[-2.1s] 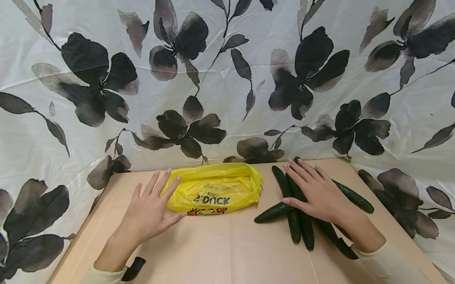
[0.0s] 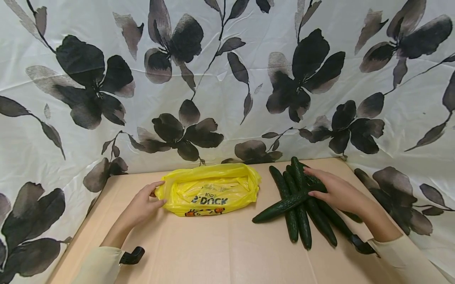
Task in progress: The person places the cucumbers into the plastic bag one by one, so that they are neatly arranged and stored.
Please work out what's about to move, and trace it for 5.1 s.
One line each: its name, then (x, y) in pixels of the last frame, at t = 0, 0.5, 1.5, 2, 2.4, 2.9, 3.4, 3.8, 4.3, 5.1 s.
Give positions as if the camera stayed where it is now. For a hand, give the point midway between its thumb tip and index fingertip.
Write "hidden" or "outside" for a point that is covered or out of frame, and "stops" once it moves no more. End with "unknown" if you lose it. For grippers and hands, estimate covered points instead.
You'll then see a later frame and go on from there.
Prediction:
dark green cucumber: (285, 205) (285, 205) (285, 205) (285, 205) (285, 202) (285, 202) (284, 202) (283, 201) (280, 198) (269, 189)
right hand: (307, 182) (298, 196) (290, 204) (288, 206) (287, 203) (288, 203) (286, 203) (285, 202) (282, 199) (272, 191)

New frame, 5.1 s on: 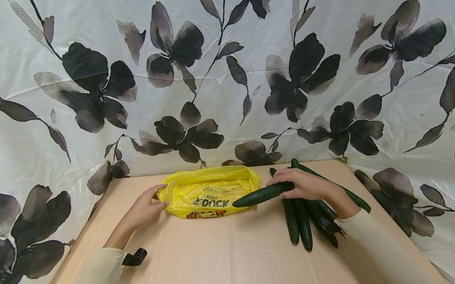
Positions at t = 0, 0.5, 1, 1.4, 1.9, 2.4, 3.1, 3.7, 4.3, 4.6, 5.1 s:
dark green cucumber: (268, 192) (257, 188) (246, 186) (237, 184) (224, 185) (214, 185) (204, 183) (204, 187) (204, 192) (205, 194) (206, 200)
right hand: (272, 194) (262, 189) (250, 187) (240, 186) (227, 187) (216, 187) (205, 184) (205, 189) (205, 195) (205, 197) (204, 202)

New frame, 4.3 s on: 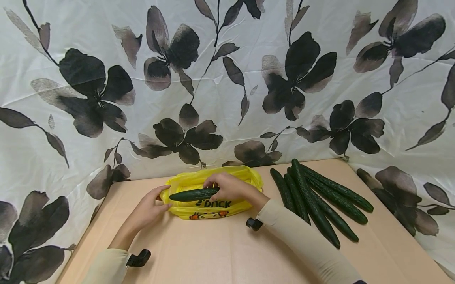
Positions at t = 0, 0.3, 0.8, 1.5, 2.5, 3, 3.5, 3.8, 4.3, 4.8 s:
dark green cucumber: (203, 193) (204, 195) (205, 201) (205, 203) (207, 205) (207, 206) stops
right hand: (204, 196) (205, 199) (204, 203) (206, 205) (213, 207) (214, 205) (221, 199) (229, 195) (246, 190) (264, 187)

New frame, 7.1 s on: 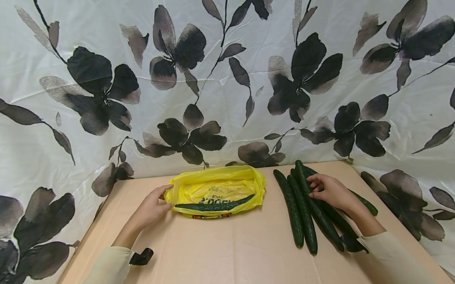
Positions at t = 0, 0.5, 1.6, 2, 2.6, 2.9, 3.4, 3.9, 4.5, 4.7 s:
right hand: (308, 188) (308, 188) (307, 190) (307, 190) (309, 190) (307, 189) (308, 192) (311, 198) (307, 189) (306, 187)

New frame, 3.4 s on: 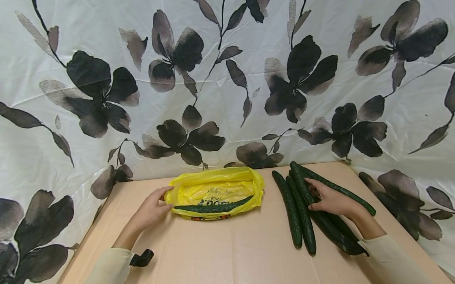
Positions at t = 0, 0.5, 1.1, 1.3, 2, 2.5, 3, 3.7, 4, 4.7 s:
dark green cucumber: (314, 207) (315, 208) (312, 203) (310, 200) (301, 190) (292, 184) (283, 180) (268, 174) (262, 173) (245, 171)
right hand: (306, 193) (309, 198) (305, 189) (304, 187) (296, 182) (289, 182) (281, 179) (265, 175) (259, 174) (242, 173)

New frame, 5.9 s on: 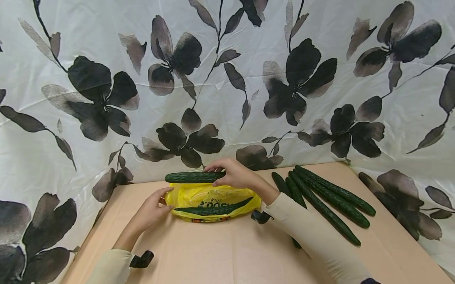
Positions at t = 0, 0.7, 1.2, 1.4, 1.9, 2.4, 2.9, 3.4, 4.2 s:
dark green cucumber: (208, 177) (200, 182) (203, 183) (205, 185) (208, 190) (210, 195) (211, 197) (211, 199) (211, 202)
right hand: (206, 179) (198, 183) (201, 185) (201, 187) (205, 192) (207, 196) (207, 200) (208, 201) (209, 204)

